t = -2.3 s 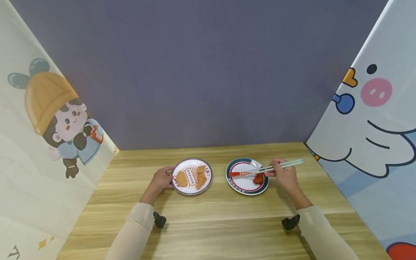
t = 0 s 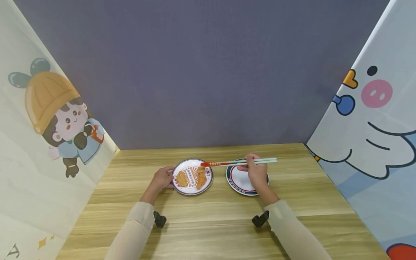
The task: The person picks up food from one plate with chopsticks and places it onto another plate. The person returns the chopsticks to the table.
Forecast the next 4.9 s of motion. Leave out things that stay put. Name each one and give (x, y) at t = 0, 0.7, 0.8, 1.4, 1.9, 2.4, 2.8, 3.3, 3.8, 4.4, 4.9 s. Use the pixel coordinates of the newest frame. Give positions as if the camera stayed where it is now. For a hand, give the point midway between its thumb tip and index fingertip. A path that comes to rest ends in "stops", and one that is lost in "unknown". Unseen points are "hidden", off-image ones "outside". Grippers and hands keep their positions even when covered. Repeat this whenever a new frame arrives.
pale green chopsticks: (246, 162) (235, 164) (233, 164) (224, 164) (223, 164) (229, 165) (237, 162) (249, 160) (257, 160) (271, 159) (278, 160)
red and white striped shrimp: (211, 165) (203, 166) (202, 166) (197, 165) (192, 172) stops
right hand: (249, 158) (237, 159) (235, 159) (227, 160) (223, 160) (230, 159) (239, 157) (252, 154) (260, 154) (272, 152) (279, 152)

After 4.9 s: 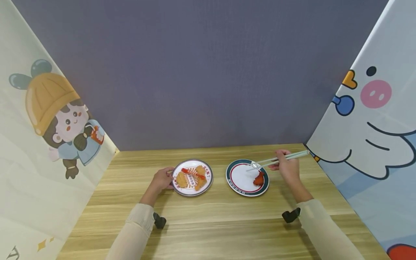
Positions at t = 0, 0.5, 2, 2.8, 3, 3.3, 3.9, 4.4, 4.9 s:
pale green chopsticks: (278, 160) (282, 160) (283, 162) (284, 166) (284, 168) (282, 169) (273, 167) (266, 165) (256, 165)
reddish-brown chicken wing: (259, 179) (259, 179) (256, 179) (252, 178) (250, 178) (249, 177) (240, 174) (232, 173) (222, 173)
right hand: (279, 152) (285, 151) (282, 156) (286, 162) (286, 163) (286, 163) (278, 161) (269, 160) (258, 159)

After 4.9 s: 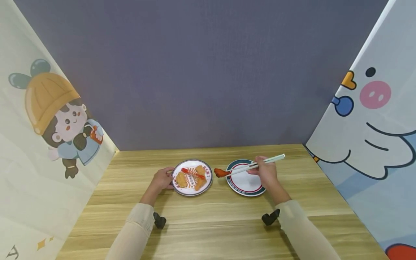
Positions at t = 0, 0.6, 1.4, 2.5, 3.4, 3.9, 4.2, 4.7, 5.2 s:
pale green chopsticks: (255, 165) (241, 167) (226, 170) (234, 169) (238, 174) (230, 193) (227, 199) (225, 205) (225, 206)
reddish-brown chicken wing: (222, 173) (208, 175) (192, 175) (191, 181) stops
right hand: (258, 160) (245, 161) (228, 164) (237, 163) (237, 173) (224, 194) (223, 201) (227, 208) (228, 211)

